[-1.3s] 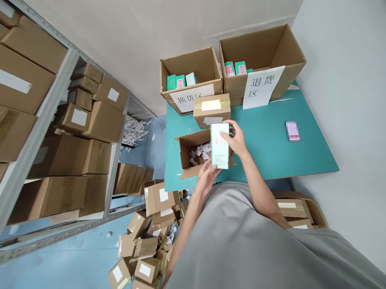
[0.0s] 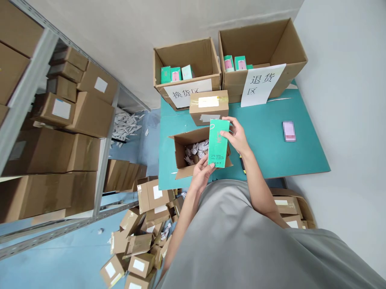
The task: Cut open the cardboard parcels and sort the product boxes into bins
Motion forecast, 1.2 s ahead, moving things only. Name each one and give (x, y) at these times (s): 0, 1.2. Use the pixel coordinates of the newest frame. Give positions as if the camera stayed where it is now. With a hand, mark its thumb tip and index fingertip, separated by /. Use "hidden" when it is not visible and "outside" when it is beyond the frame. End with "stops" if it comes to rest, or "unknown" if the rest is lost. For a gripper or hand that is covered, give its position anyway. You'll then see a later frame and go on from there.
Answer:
left hand: (214, 163)/(211, 155) (200, 157)/(197, 157)

